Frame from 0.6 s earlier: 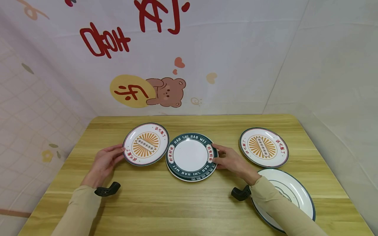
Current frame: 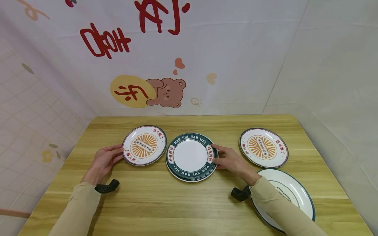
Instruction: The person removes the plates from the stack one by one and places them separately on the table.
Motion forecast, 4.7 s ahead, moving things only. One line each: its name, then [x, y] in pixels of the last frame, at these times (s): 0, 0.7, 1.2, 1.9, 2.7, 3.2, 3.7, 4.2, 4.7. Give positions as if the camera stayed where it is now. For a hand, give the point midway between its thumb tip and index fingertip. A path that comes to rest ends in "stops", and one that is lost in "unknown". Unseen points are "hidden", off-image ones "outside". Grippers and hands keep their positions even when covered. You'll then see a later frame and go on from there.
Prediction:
left hand: [122, 148] [123, 149] [121, 144] [157, 152] [166, 159] stops

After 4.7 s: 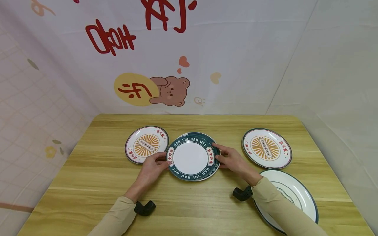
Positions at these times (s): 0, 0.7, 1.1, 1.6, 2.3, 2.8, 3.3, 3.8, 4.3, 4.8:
green-rimmed plate with white lettering: [190, 157] [188, 158] [187, 158] [187, 156] [185, 156] [178, 161] [174, 166] [161, 167] [150, 172] [145, 178]
left hand: [169, 159] [166, 159] [165, 159] [165, 157] [160, 158] [151, 162] [147, 165] [135, 166] [123, 170] [118, 175]

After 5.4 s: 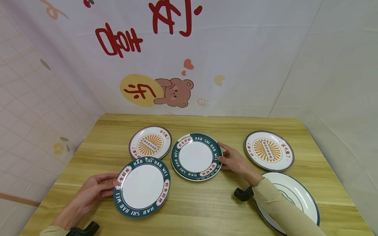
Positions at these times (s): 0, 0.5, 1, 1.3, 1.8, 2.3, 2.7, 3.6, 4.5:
green-rimmed plate with white lettering: [142, 187] [137, 192] [134, 195] stops
left hand: [118, 180] [115, 184] [113, 185] [113, 185] [112, 182] [126, 165] [156, 158] [172, 156] [170, 157]

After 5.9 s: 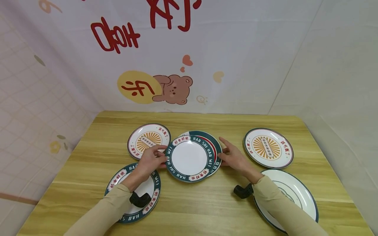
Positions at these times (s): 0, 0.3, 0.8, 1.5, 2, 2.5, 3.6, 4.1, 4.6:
green-rimmed plate with white lettering: [190, 158] [191, 161] [195, 172] [197, 190] [198, 204] [200, 210] stops
left hand: [167, 153] [168, 155] [170, 162] [173, 174] [176, 184] [179, 190] [182, 190] [176, 171] unknown

